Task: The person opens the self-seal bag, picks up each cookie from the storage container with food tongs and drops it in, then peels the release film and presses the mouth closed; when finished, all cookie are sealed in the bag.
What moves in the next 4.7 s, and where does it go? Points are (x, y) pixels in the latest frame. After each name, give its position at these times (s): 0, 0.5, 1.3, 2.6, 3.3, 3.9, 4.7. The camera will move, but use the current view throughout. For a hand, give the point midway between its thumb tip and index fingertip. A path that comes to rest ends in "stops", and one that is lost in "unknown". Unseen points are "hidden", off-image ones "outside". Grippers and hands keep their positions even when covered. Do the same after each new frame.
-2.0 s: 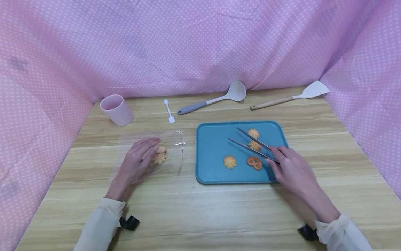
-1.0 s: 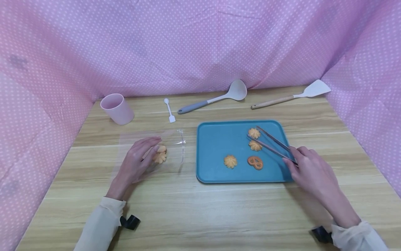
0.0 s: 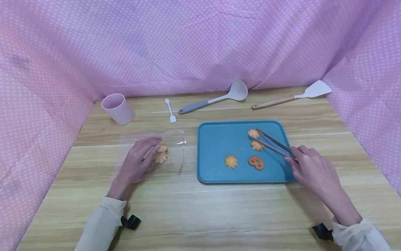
metal food tongs: (276, 146) (274, 146) (271, 146) (242, 146) (221, 150) (205, 151) (183, 154)
flower-shaped butter cookie: (253, 134) (251, 134) (249, 135) (219, 138) (196, 145) (181, 147) (162, 151)
right hand: (290, 157) (289, 156) (287, 156) (256, 155) (234, 156) (218, 156) (194, 157)

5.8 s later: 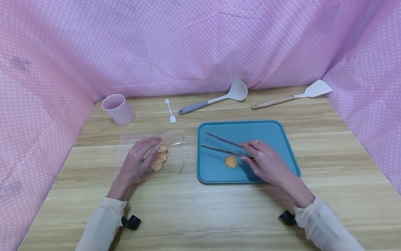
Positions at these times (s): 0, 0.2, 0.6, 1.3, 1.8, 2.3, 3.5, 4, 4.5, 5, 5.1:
metal food tongs: (228, 147) (238, 146) (259, 147) (277, 153) (280, 156) (280, 156) (256, 149) (241, 149) (228, 149) (213, 151) (210, 151)
flower-shaped butter cookie: (257, 144) (257, 144) (257, 144) (257, 144) (257, 144) (257, 144) (231, 140) (217, 141) (204, 143) (190, 147) (188, 147)
right hand: (240, 153) (251, 153) (272, 156) (293, 164) (298, 168) (298, 167) (270, 158) (255, 156) (241, 155) (227, 157) (224, 157)

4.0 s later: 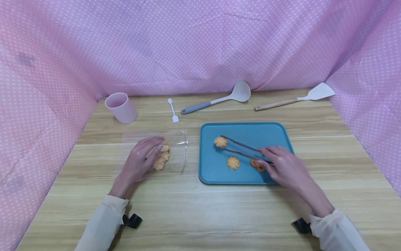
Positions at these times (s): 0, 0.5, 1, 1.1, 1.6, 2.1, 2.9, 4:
metal food tongs: (244, 150) (230, 150) (215, 152) (213, 152) (203, 152) (192, 153) (185, 154) (212, 153)
flower-shaped butter cookie: (221, 142) (207, 143) (193, 146) (191, 147) (180, 149) (170, 150) (165, 151) hidden
right hand: (258, 158) (244, 156) (229, 158) (227, 157) (216, 156) (205, 157) (196, 157) (226, 158)

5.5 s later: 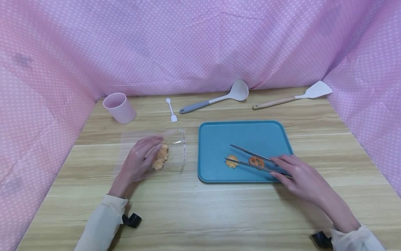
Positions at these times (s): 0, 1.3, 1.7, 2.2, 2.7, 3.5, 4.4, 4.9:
metal food tongs: (255, 160) (259, 165) (254, 162) (243, 157) (232, 154) (212, 150) (195, 148) (188, 151)
flower-shaped butter cookie: (232, 162) (231, 159) (227, 157) (218, 152) (207, 150) (188, 147) (172, 146) (164, 149)
right hand: (271, 169) (273, 172) (269, 169) (259, 163) (247, 159) (225, 153) (207, 152) (200, 153)

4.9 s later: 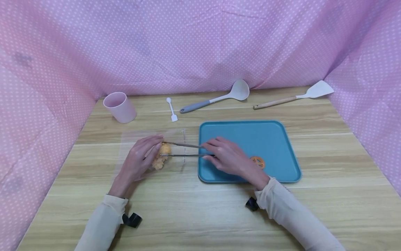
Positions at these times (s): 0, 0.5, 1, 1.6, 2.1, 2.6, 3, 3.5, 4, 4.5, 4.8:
metal food tongs: (188, 151) (183, 153) (184, 153) (198, 150) (217, 148) (235, 150) (249, 152) (265, 159) (281, 166) (287, 170) (287, 170)
flower-shaped butter cookie: (165, 149) (162, 155) (161, 157) (165, 163) stops
right hand: (200, 153) (194, 155) (197, 156) (214, 154) (232, 153) (250, 156) (264, 159) (282, 168) (299, 175) (304, 179) (304, 178)

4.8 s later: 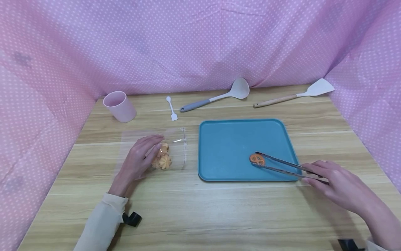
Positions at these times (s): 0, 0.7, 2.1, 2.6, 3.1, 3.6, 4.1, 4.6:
metal food tongs: (287, 168) (280, 164) (272, 157) (257, 152) (238, 149) (226, 147) (216, 146) (206, 145)
pretzel-shaped cookie: (258, 160) (251, 156) (244, 149) (230, 147) (213, 145) (202, 143) (193, 144) (182, 143)
right hand: (304, 176) (298, 172) (287, 163) (271, 158) (253, 154) (241, 150) (231, 149) (218, 148)

